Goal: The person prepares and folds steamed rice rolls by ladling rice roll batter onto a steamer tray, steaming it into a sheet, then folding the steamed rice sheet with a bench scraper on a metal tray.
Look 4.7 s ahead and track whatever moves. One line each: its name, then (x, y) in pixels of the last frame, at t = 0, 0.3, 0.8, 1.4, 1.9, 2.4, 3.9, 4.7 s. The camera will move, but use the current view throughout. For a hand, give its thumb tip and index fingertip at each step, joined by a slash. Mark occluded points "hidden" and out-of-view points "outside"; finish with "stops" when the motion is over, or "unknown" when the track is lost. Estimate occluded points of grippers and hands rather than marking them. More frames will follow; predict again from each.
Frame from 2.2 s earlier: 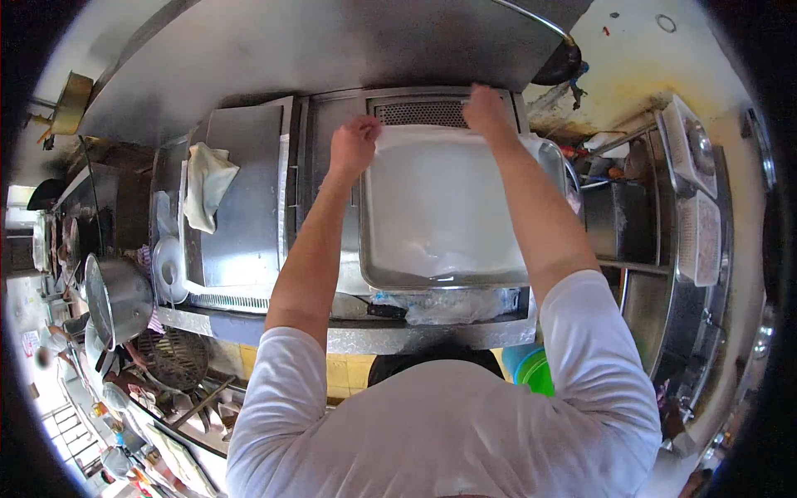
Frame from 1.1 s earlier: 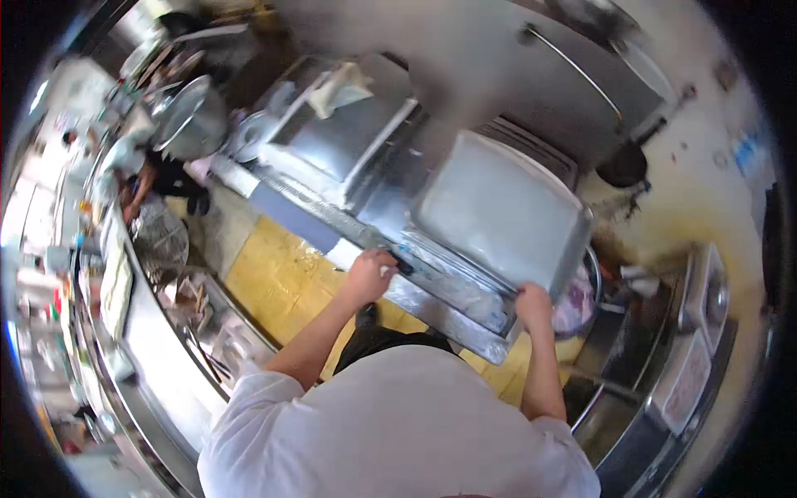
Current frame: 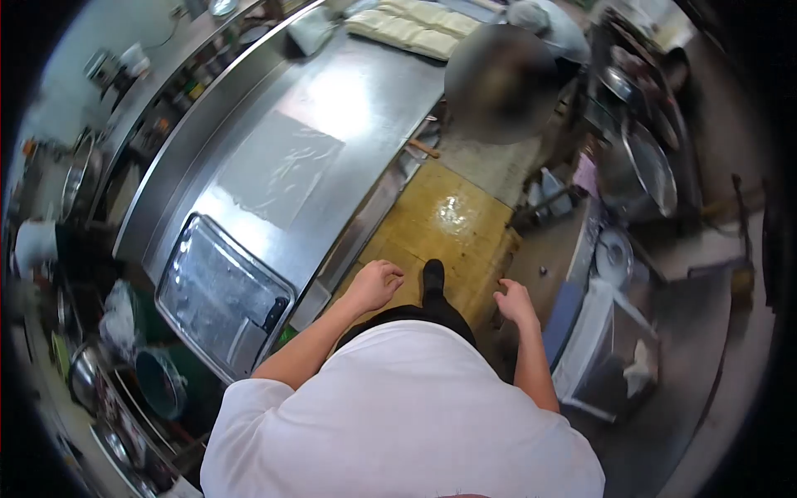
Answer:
translucent steamed rice sheet: (279, 168) (279, 168) (279, 168) (282, 171) (283, 175) (275, 170) (279, 168) (292, 184)
left hand: (402, 281)/(400, 276) (387, 249)/(384, 246) (309, 217)/(306, 218) (217, 178)/(215, 182) (220, 173)/(215, 179) (218, 167)/(217, 174) (224, 187)/(224, 188) (234, 210)/(232, 210)
right hand: (498, 292)/(503, 278) (475, 221)/(474, 210) (388, 159)/(383, 153) (335, 146)/(333, 144) (296, 123)/(293, 123) (221, 151)/(217, 154) (286, 109)/(285, 113) (287, 140)/(288, 123)

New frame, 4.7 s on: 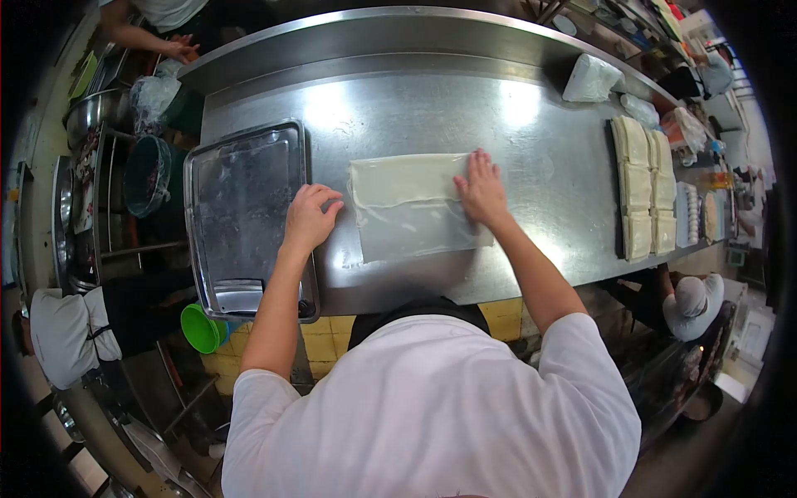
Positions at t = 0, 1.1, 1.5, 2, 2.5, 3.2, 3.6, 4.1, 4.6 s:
translucent steamed rice sheet: (416, 205) (409, 205) (421, 203) (426, 207) (434, 239) (424, 253) (419, 252) (433, 245) (508, 289)
left hand: (338, 204)/(337, 198) (366, 174)/(360, 171) (371, 169)/(364, 168) (366, 181)/(359, 176) (361, 242)/(361, 233) (337, 243)/(334, 235) (367, 243)/(358, 236) (375, 233)/(365, 241) (474, 233)/(452, 236)
right hand: (459, 176)/(479, 154) (393, 152)/(387, 136) (472, 163)/(462, 159) (499, 169)/(495, 169) (513, 220)/(506, 216) (398, 224)/(394, 213) (372, 237)/(370, 226) (473, 270)/(473, 258) (503, 310)/(502, 299)

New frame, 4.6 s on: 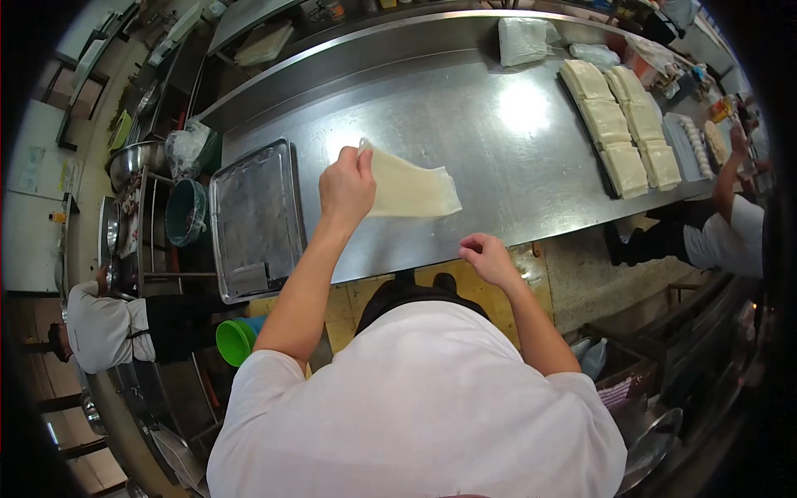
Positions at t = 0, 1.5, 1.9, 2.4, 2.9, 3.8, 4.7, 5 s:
translucent steamed rice sheet: (406, 188) (248, 229) (269, 227) (272, 225) (251, 227) (254, 229) (263, 225) (263, 225)
left hand: (366, 151)/(358, 163) (268, 205)/(267, 201) (234, 227)/(231, 232) (235, 221)/(235, 225) (212, 228)/(213, 230) (218, 234)/(212, 231) stops
right hand: (463, 251)/(464, 244) (279, 189)/(270, 204) (288, 215)/(289, 209) (291, 215)/(290, 210) (271, 212)/(269, 206) (275, 221)/(278, 197) (323, 258)/(336, 235) (349, 280)/(364, 259)

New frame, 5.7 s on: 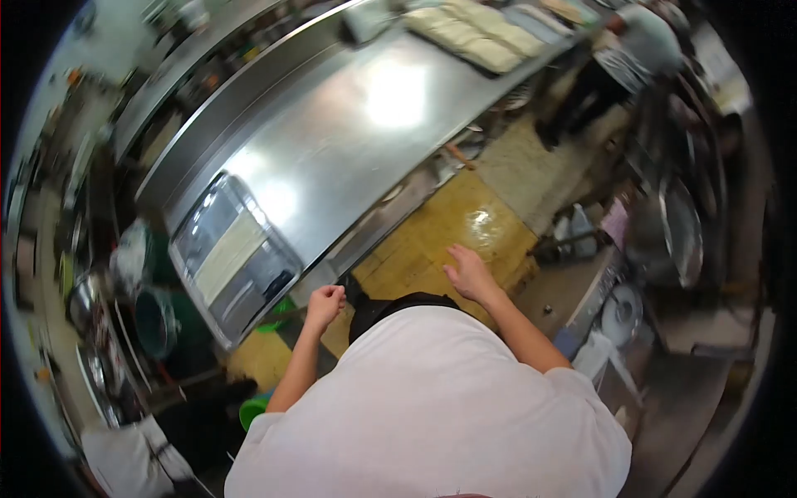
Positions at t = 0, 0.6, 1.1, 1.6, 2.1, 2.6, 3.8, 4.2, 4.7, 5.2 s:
long-handled metal ladle: hidden (683, 206) (693, 217) (700, 226) (695, 250) (685, 248) (688, 242) (680, 246) (678, 232) (688, 244)
left hand: (341, 286)/(344, 293) (496, 258)/(493, 254) (565, 198)/(561, 198) (650, 191)/(649, 191) (670, 219)/(668, 214) (665, 220)/(667, 215) (664, 213)/(668, 212) stops
right hand: (447, 266)/(452, 250) (616, 253)/(631, 242) (673, 167)/(681, 148) (715, 244)/(717, 251) (704, 276)/(702, 279) (679, 281)/(679, 281) (696, 260)/(694, 271) (678, 266)/(680, 268) (676, 256)/(674, 261) (698, 264)/(696, 275)

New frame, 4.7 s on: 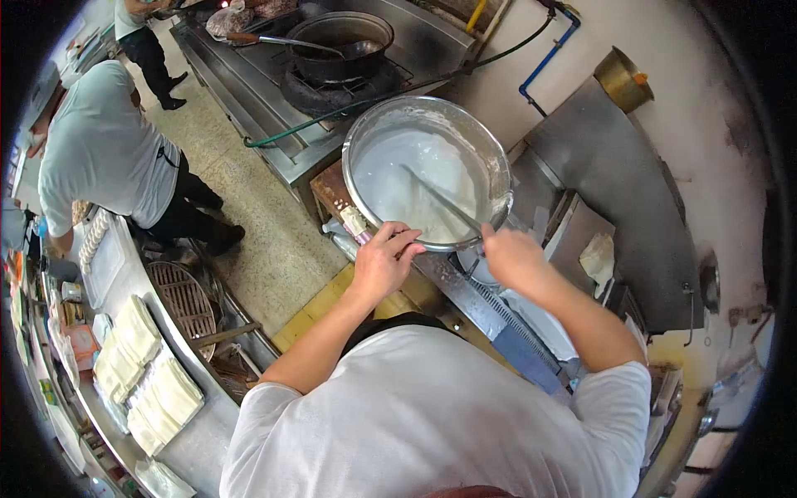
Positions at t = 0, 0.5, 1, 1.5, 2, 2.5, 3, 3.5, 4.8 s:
long-handled metal ladle: (446, 202) (487, 224) (492, 209) (456, 199) (469, 224) (497, 209) (472, 192) (454, 207) (471, 227)
right hand: (493, 253)/(492, 243) (531, 234)/(538, 234) (531, 222)/(533, 220) (512, 237)/(508, 224) (523, 240)/(528, 233) (533, 226)/(540, 223) (518, 236)/(519, 229) (505, 243)/(506, 236) (509, 242)/(526, 250)

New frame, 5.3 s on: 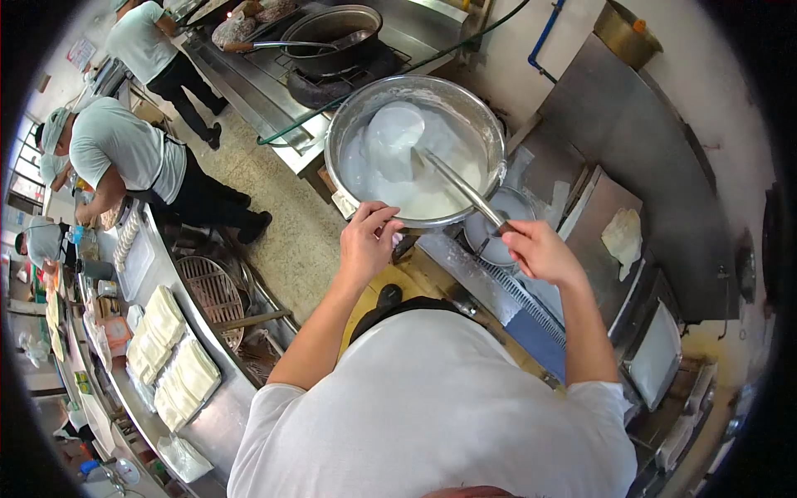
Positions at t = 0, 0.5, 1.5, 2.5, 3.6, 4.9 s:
long-handled metal ladle: (455, 182) (450, 164) (503, 222) stops
left hand: (400, 222)/(396, 211) (400, 223)/(396, 211) (502, 286)/(511, 278) (574, 333)/(581, 324) (558, 342)/(562, 334) (566, 346)/(570, 339)
right hand: (504, 239)/(508, 251) (497, 249)/(506, 226) (610, 295)/(615, 286) (653, 334)/(653, 335) (656, 315)/(658, 312) (645, 337)/(646, 343)

